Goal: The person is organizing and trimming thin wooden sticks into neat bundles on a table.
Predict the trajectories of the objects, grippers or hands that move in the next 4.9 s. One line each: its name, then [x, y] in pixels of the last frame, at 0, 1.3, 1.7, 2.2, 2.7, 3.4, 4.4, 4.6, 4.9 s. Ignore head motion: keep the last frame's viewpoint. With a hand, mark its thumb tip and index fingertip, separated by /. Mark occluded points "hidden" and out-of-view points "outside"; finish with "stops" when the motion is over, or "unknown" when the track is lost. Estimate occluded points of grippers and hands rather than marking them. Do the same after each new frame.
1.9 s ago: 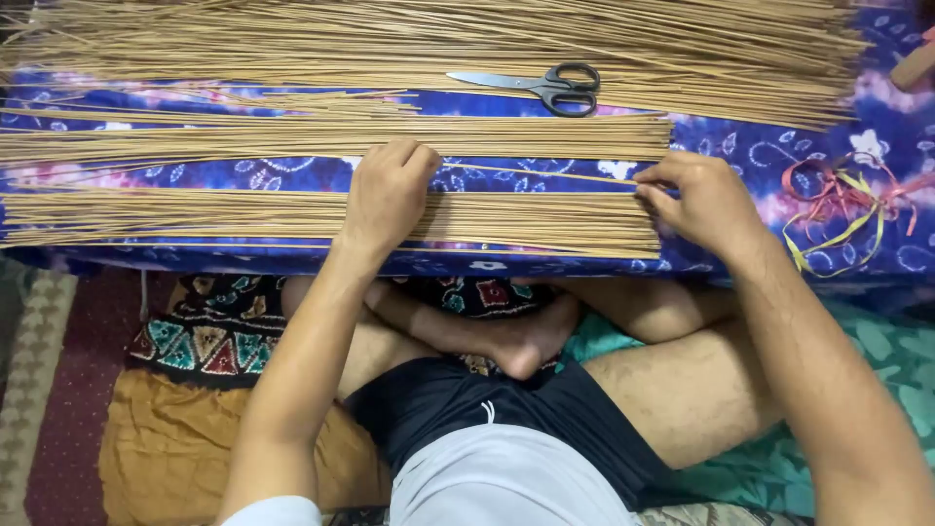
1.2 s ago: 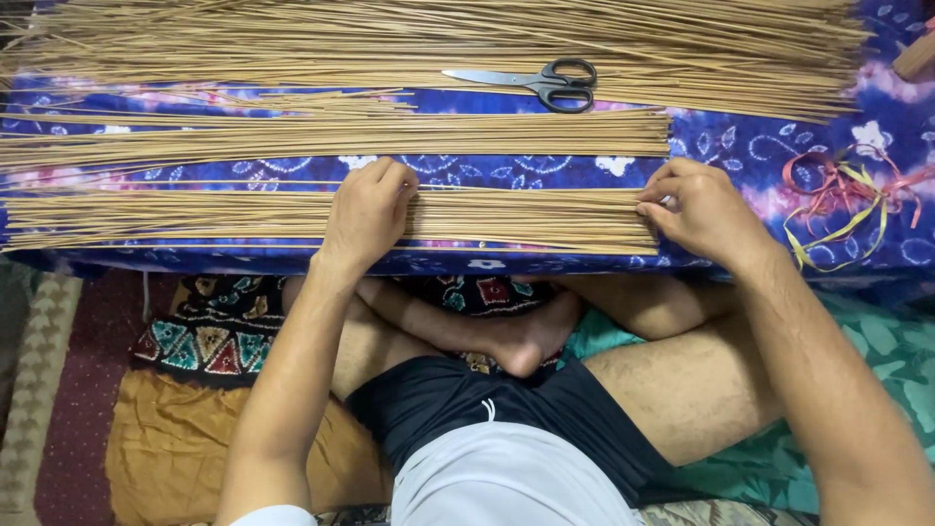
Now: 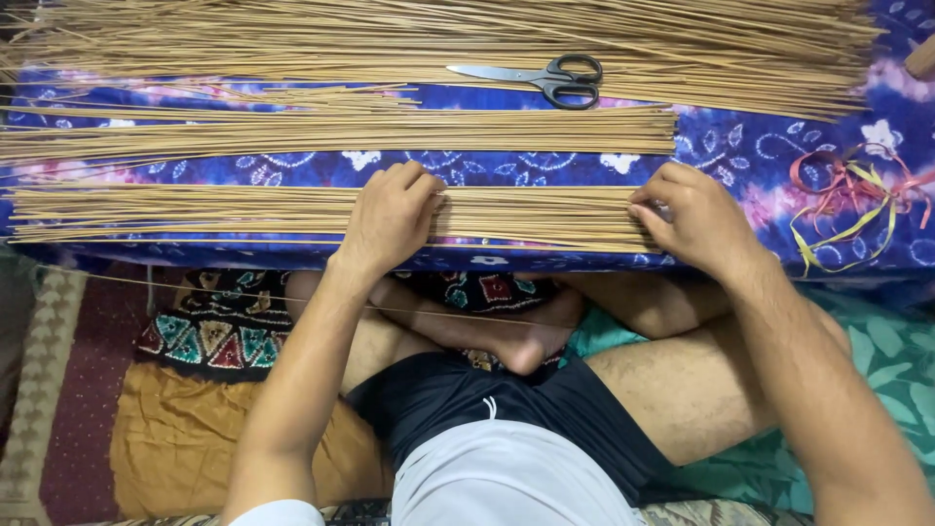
pair of thin wooden sticks: [329, 300] [281, 296] [298, 267] [346, 213] [364, 198] [451, 159] [586, 199] [609, 204] [641, 217]
left hand: [437, 196]/[437, 191] [456, 305]/[456, 309] [437, 240]/[444, 246] [489, 182]/[495, 188] [511, 176]/[505, 185] [479, 161]/[478, 164] [536, 193]/[547, 162] [497, 181]/[505, 150] [478, 176]/[483, 142]
right hand: [640, 214]/[641, 206] [570, 318]/[580, 313] [627, 207]/[627, 188] [655, 158]/[687, 121] [705, 159]/[789, 94] [642, 173]/[636, 171] [565, 214]/[557, 200] [615, 213]/[607, 206] [606, 215]/[594, 210]

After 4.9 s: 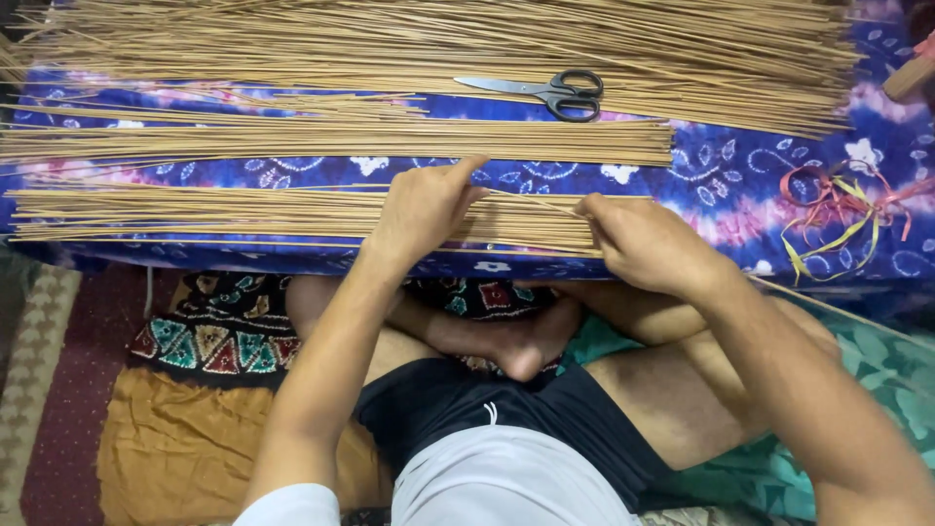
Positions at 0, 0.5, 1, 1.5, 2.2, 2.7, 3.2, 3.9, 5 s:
black-handled scissors: [542, 92] [542, 92] [542, 92] [543, 85] [559, 81] [519, 115] [515, 112] [519, 114] [556, 73]
pair of thin wooden sticks: [636, 234] [592, 210] [591, 245] [572, 245] [567, 241] [573, 249] [567, 250] [561, 254] [583, 281]
left hand: [478, 191]/[484, 157] [531, 193]/[522, 173] [482, 133]/[498, 105] [463, 142]/[473, 125] [476, 142]/[484, 124] [484, 155]/[496, 133] stops
right hand: [602, 231]/[590, 225] [595, 211]/[561, 199] [580, 227]/[548, 211] [593, 93]/[594, 79] [583, 133]/[614, 96] [530, 155]/[587, 117] [534, 153]/[579, 110] [540, 150]/[587, 104] [592, 98]/[589, 63]

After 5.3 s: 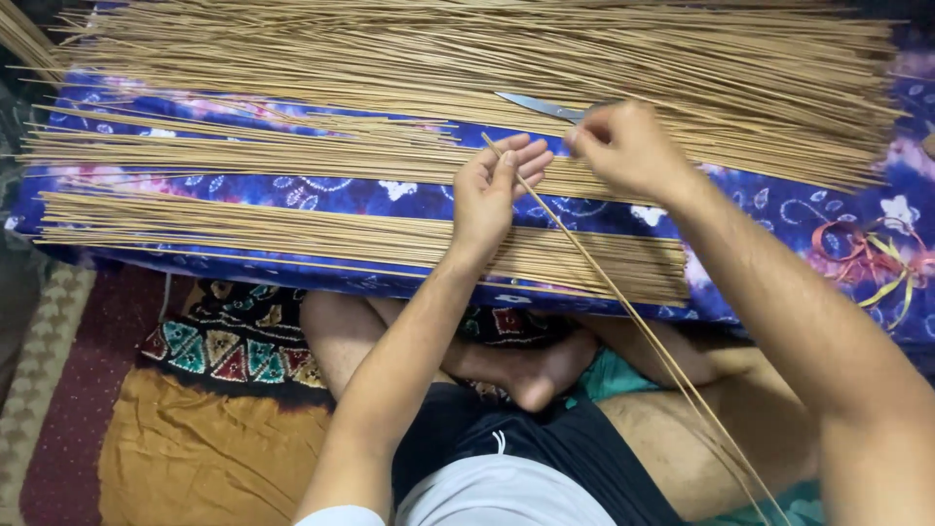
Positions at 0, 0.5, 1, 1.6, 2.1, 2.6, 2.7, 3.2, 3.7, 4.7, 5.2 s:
pair of thin wooden sticks: [630, 308] [675, 255] [674, 267] [558, 222] [421, 203] [387, 200] [384, 201] [380, 205] hidden hidden hidden
left hand: [511, 157]/[525, 138] [393, 134]/[360, 119] [545, 219]/[540, 217] [550, 218]/[547, 218] [526, 216]/[524, 217] [509, 215]/[506, 218] [506, 221]/[506, 221] [503, 233]/[502, 225] [511, 247]/[511, 206] stops
right hand: [577, 139]/[579, 154] [610, 229]/[612, 245] [580, 230]/[575, 230] [587, 233]/[586, 235] [616, 232]/[616, 232] [693, 246]/[680, 241] [690, 254]/[681, 246] [671, 264]/[673, 253] [635, 291]/[686, 234] [673, 265]/[682, 246] [669, 270]/[670, 263]

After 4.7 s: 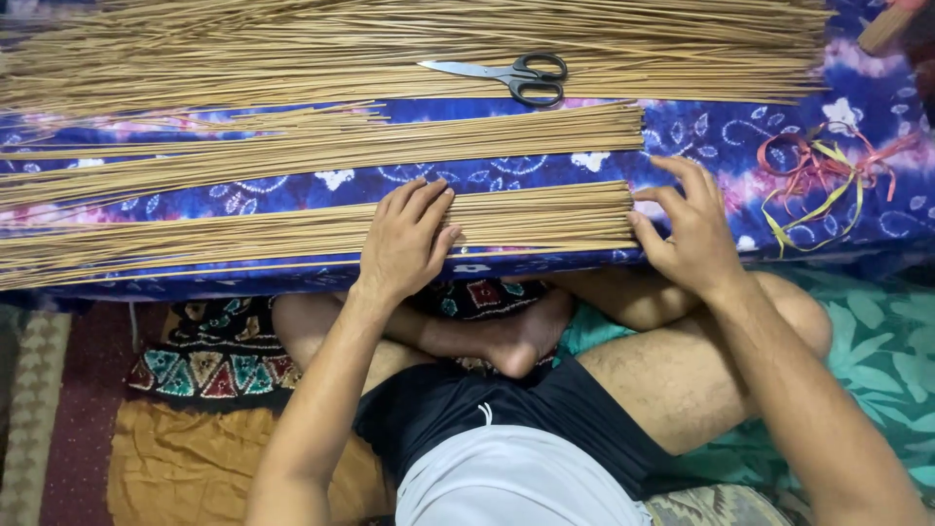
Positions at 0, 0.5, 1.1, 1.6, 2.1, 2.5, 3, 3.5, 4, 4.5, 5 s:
pair of thin wooden sticks: hidden hidden hidden hidden hidden hidden [304, 168] [306, 205] [305, 212] [286, 192] [318, 204]
left hand: [463, 227]/[452, 190] [462, 226]/[452, 190] [464, 229]/[454, 192] [444, 202]/[444, 180] [457, 158]/[449, 160] [457, 154]/[446, 156] [421, 141]/[414, 152] [433, 224]/[425, 206] [440, 219]/[433, 208] [429, 207]/[433, 197] [429, 198]/[443, 181]
right hand: [631, 218]/[636, 196] [629, 223]/[629, 216] [633, 223]/[640, 217] [559, 165]/[560, 159] [544, 155]/[551, 155] [547, 159]/[552, 154] [613, 161]/[611, 154] [619, 204]/[614, 199] [624, 209]/[629, 200] [631, 209]/[631, 198] [656, 168]/[664, 149]

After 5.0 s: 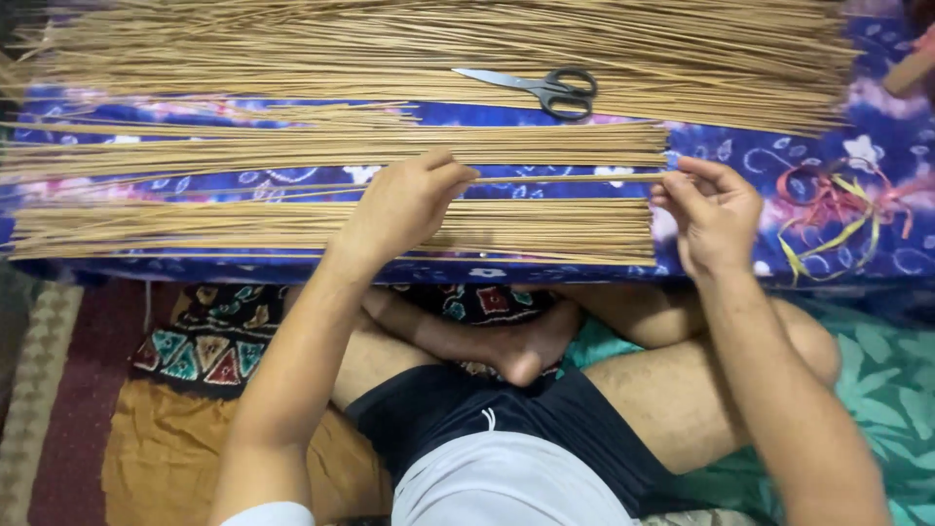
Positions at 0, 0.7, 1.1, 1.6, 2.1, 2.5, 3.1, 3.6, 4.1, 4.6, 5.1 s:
pair of thin wooden sticks: [343, 190] [360, 211] [363, 209] [412, 203] [515, 201] [561, 206] [633, 244] [610, 259] [598, 270] [580, 269] [545, 246]
left hand: [453, 192]/[468, 176] [462, 195]/[473, 202] [467, 201]/[472, 208] [515, 206]/[512, 211] [502, 197]/[493, 204] [471, 196]/[464, 198] [517, 209]/[503, 208] [484, 194]/[478, 196] [483, 174]/[458, 148] [459, 140]/[473, 120] [449, 151]/[464, 131]
right hand: [673, 181]/[682, 163] [670, 180]/[707, 149] [671, 181]/[742, 131] [547, 214]/[547, 217] [562, 214]/[569, 219] [620, 226]/[613, 224] [581, 238]/[568, 229] [576, 243]/[569, 241] [562, 228]/[539, 220] [559, 230]/[533, 226] [567, 90]/[568, 79]

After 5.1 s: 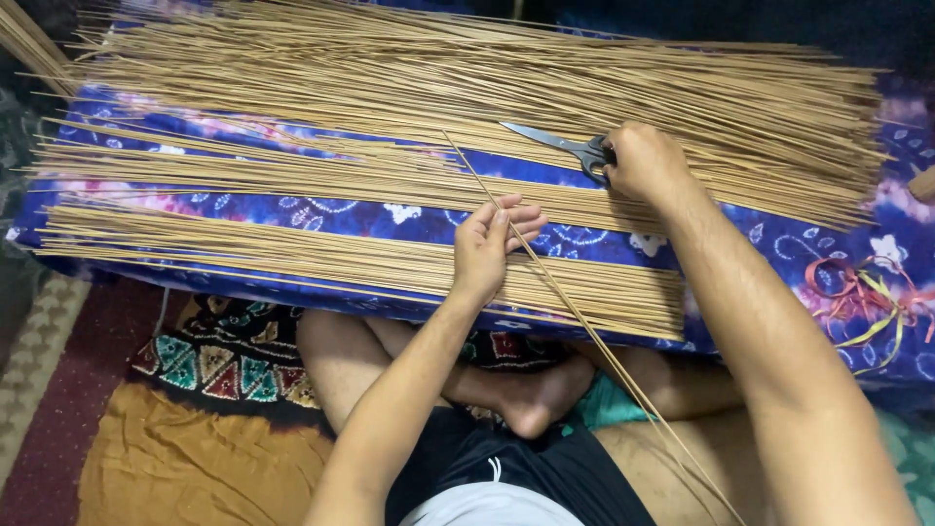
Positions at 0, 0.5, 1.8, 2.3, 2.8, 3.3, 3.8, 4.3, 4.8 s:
black-handled scissors: [581, 149] [607, 158] [556, 200] [581, 160] [599, 159] [603, 173] stops
pair of thin wooden sticks: [581, 317] [585, 321] [602, 364] [604, 367] [608, 371] [633, 338] [685, 321] [645, 302] [573, 260]
left hand: [500, 211]/[517, 194] [507, 210]/[519, 195] [514, 218]/[530, 208] [513, 218]/[528, 207] [507, 217]/[522, 206] [436, 166]/[452, 152] [508, 219]/[509, 177] [542, 269]/[536, 266] [491, 248]/[491, 243]
right hand: [612, 167]/[614, 156] [619, 205]/[651, 178] [585, 223]/[606, 200] [609, 181]/[614, 154] [643, 179]/[637, 168] [573, 275]/[559, 285] [574, 274]/[576, 281] [573, 282]/[567, 285] [621, 279]/[618, 279]

